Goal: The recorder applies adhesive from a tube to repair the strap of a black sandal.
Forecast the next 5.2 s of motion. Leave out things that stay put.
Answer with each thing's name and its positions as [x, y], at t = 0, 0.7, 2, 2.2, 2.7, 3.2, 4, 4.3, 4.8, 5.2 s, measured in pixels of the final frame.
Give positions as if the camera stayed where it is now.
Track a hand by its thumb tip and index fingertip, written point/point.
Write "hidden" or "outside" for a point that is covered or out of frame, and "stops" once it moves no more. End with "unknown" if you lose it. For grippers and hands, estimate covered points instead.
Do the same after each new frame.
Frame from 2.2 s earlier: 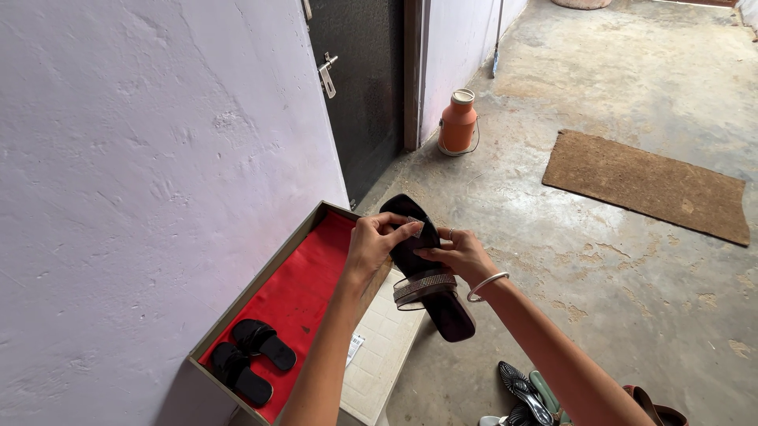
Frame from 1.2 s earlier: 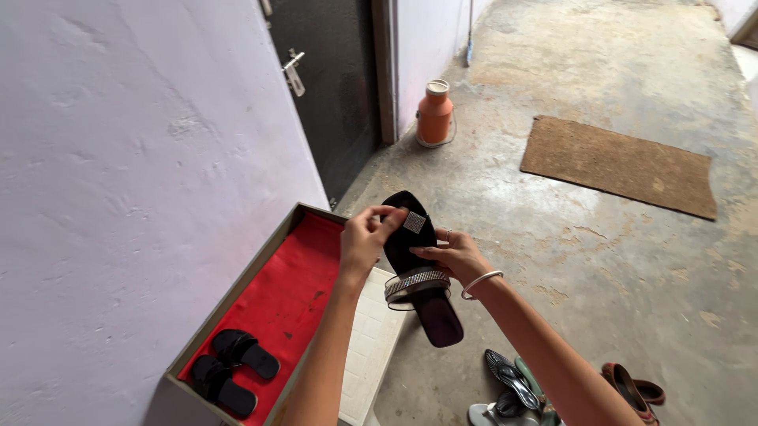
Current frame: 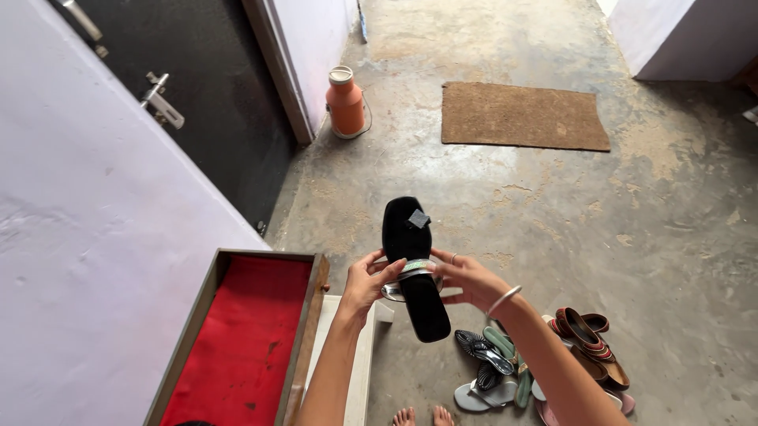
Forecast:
black sandal with silver strap: [416, 270] [433, 257] [416, 290] [412, 296] stops
left hand: [403, 263]/[389, 249] [413, 248]/[407, 245] [407, 299]/[407, 285] [403, 305]/[404, 294] [399, 312]/[398, 300] [397, 302]/[394, 293] [387, 260]/[385, 257] [384, 253]/[384, 250] [396, 263]/[398, 261] [404, 265]/[405, 263]
right hand: [433, 260]/[427, 254] [454, 269]/[447, 251] [425, 298]/[424, 289] [419, 304]/[419, 296] [417, 311]/[416, 302] [426, 305]/[425, 296] [472, 269]/[469, 261] [488, 259]/[484, 252] [514, 264]/[508, 255] [525, 273]/[520, 263]

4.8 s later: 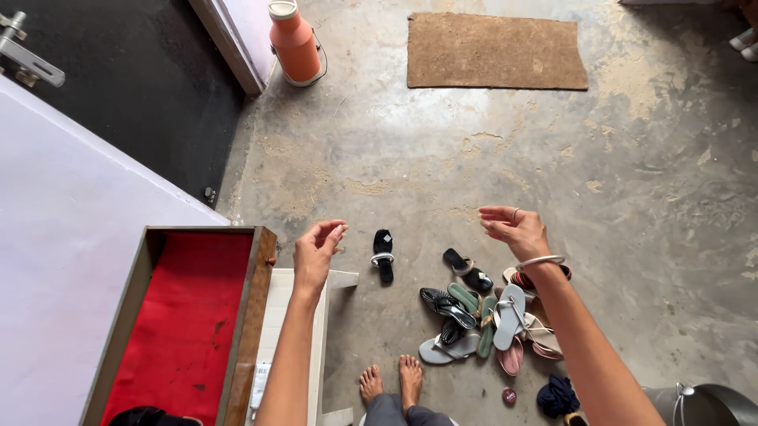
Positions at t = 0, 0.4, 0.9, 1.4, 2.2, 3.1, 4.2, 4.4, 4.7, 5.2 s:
left hand: [340, 227]/[344, 223] [346, 230]/[351, 226] [343, 238]/[347, 232] [355, 220]/[361, 216] [491, 226]/[487, 214] [483, 226]/[482, 221] [450, 270]/[446, 264] [451, 277]/[446, 266] [451, 278]/[450, 275] [456, 263]/[455, 259]
right hand: [489, 221]/[483, 209] [501, 232]/[496, 220] [498, 249]/[495, 237] [511, 265]/[511, 251] [618, 270]/[616, 258] [585, 258]/[585, 249] [493, 282]/[494, 276] [490, 284]/[491, 278] [485, 284]/[485, 279] [491, 272]/[505, 270]

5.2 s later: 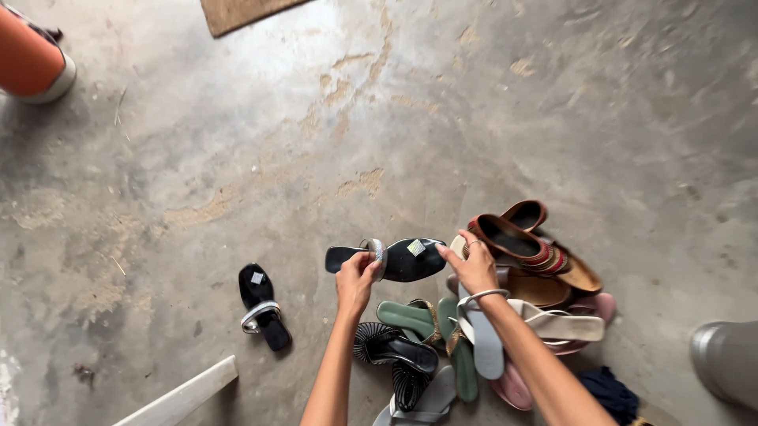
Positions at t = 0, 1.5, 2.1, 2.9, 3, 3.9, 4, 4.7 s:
black sandal with silver strap: [386, 259] hidden hidden hidden hidden hidden hidden outside
dark navy cloth: [609, 394] [609, 394] [609, 394] [609, 394] [609, 394] [609, 394] [609, 394] [628, 412]
left hand: [376, 261]/[374, 254] [411, 159]/[471, 288] unknown
right hand: [441, 248]/[463, 230] outside unknown

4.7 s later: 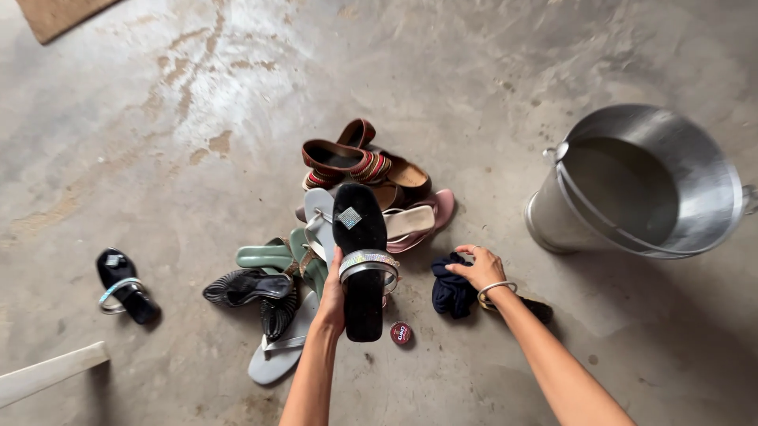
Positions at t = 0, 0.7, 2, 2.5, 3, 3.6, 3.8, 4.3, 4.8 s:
black sandal with silver strap: [361, 262] [344, 268] hidden hidden hidden hidden hidden hidden hidden
left hand: [336, 246]/[375, 263] [317, 257]/[353, 266] unknown

